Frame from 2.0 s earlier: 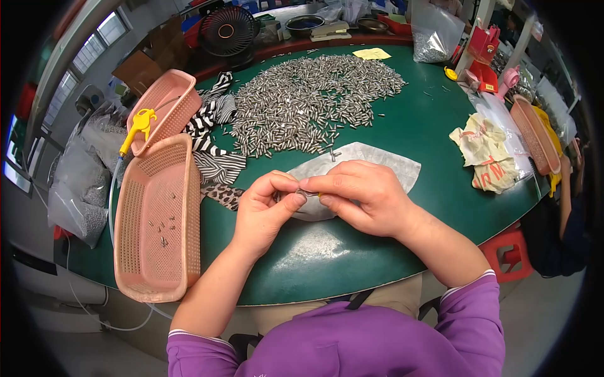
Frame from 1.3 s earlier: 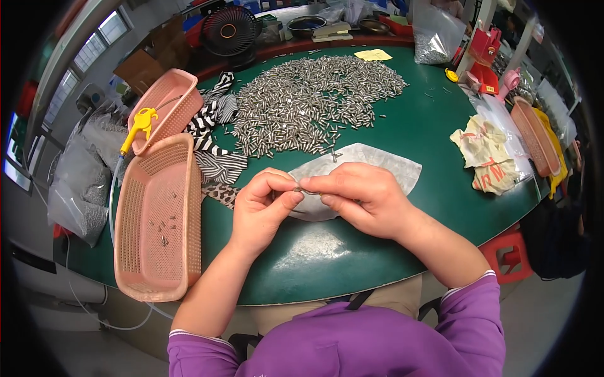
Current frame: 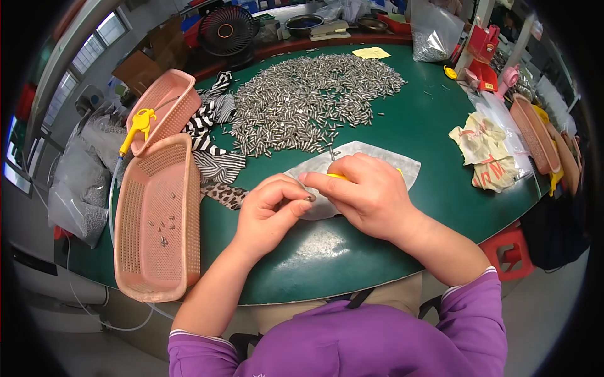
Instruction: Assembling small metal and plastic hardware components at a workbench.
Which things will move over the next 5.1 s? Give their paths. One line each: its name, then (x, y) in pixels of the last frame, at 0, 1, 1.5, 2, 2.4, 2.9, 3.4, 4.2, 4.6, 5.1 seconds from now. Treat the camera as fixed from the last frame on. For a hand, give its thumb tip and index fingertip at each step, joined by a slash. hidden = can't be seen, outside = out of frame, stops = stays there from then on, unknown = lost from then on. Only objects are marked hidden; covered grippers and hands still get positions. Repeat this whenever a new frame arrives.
yellow utility knife: (337, 176) hidden hidden hidden hidden (352, 162) (348, 155) (342, 186) (320, 187) (316, 191)
small metal cylinder: (311, 198) (301, 191) (301, 192) (299, 192) (299, 193) (298, 196) (291, 180) hidden hidden hidden
small metal cylinder: (336, 153) (336, 153) (336, 153) (336, 153) (336, 153) hidden hidden (312, 195) (300, 188) (301, 190)
left hand: (306, 204)/(304, 201) (298, 194)/(303, 195) (298, 195)/(297, 196) (297, 193)/(301, 197) (298, 193)/(301, 195) (302, 201)/(307, 195) (292, 183)/(297, 179) (312, 197)/(313, 188) (299, 196)/(294, 187) (301, 197)/(295, 189)
right hand: (333, 186)/(309, 175) (330, 193)/(309, 177) (329, 198)/(306, 183) (329, 194)/(308, 178) (328, 198)/(306, 185) (339, 166)/(345, 158) (350, 159)/(340, 149) (321, 199)/(313, 184) (326, 191)/(310, 177) (324, 197)/(306, 183)

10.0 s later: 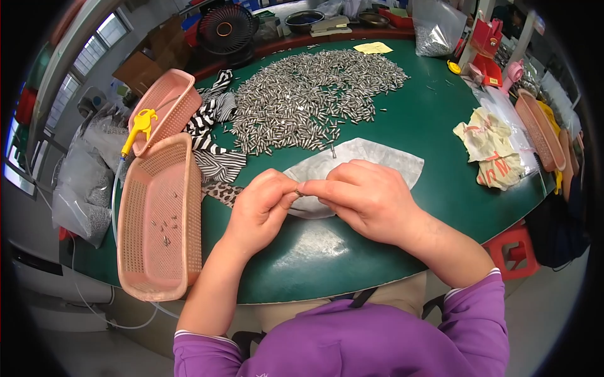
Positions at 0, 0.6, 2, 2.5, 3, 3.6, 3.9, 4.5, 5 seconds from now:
yellow utility knife: (316, 190) (323, 187) (316, 191) (335, 180) (311, 195) (344, 196) (333, 213) (356, 152) (348, 156)
small metal cylinder: (297, 192) (300, 193) (300, 190) (303, 195) (300, 192) (295, 194) (295, 191) (285, 179) hidden
left hand: (295, 194)/(300, 188) (298, 196)/(300, 195) (296, 193)/(295, 192) (299, 197)/(300, 196) (296, 194)/(296, 193) (296, 197)/(302, 191) (296, 195)/(300, 187) (285, 184)/(292, 180) (274, 171)/(295, 171)
right hand: (332, 200)/(309, 187) (329, 193)/(308, 176) (331, 197)/(307, 181) (332, 197)/(307, 182) (330, 199)/(307, 184) (338, 195)/(325, 181) (339, 201)/(309, 189) (350, 157)/(350, 150) (353, 161)/(341, 151)

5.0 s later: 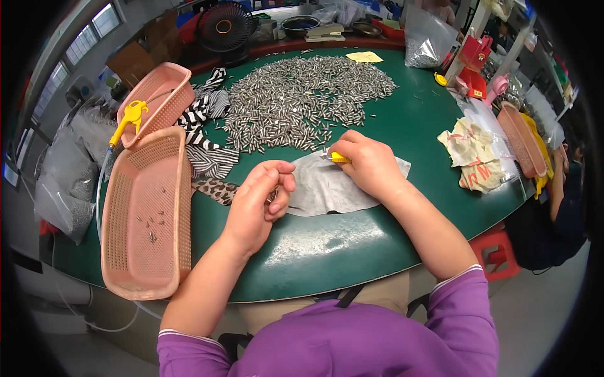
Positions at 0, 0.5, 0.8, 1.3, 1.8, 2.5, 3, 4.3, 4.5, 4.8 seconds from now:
yellow utility knife: (338, 157) (343, 146) (350, 142) (343, 150) (355, 153) (364, 163) (333, 161) (327, 186) stops
left hand: (270, 167)/(290, 168) (282, 174)/(292, 165) (294, 193)/(300, 171) (134, 187)/(138, 176) (323, 181)/(323, 166) (328, 181)/(325, 174) (315, 188)/(310, 179) (314, 192)/(309, 185) stops
right hand: (342, 162)/(331, 153) (346, 154)/(341, 141) (351, 148)/(341, 135) (340, 153)/(330, 144) (330, 166)/(327, 158) (338, 178)/(329, 163) (336, 167)/(320, 148) (339, 195)/(325, 179) stops

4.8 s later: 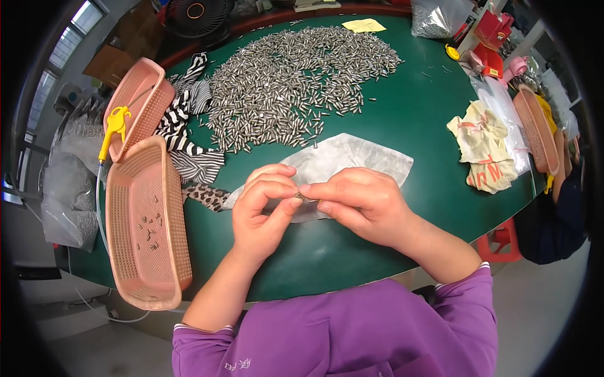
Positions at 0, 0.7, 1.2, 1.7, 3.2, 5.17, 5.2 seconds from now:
yellow utility knife: (313, 200) (314, 197) (315, 195) (339, 191) hidden hidden hidden

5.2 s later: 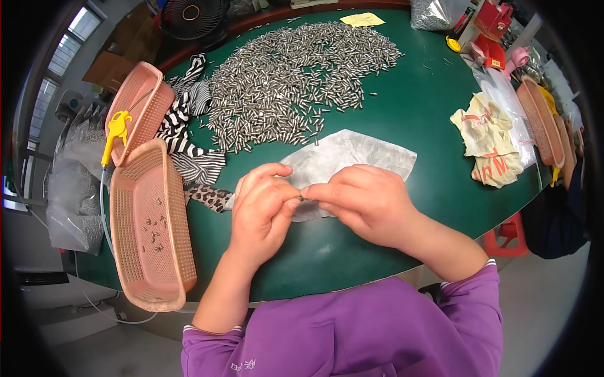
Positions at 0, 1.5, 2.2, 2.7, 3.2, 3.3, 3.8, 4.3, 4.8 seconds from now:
yellow utility knife: hidden hidden (315, 198) (314, 198) (315, 197) (313, 198) (339, 187) (313, 198) (316, 192)

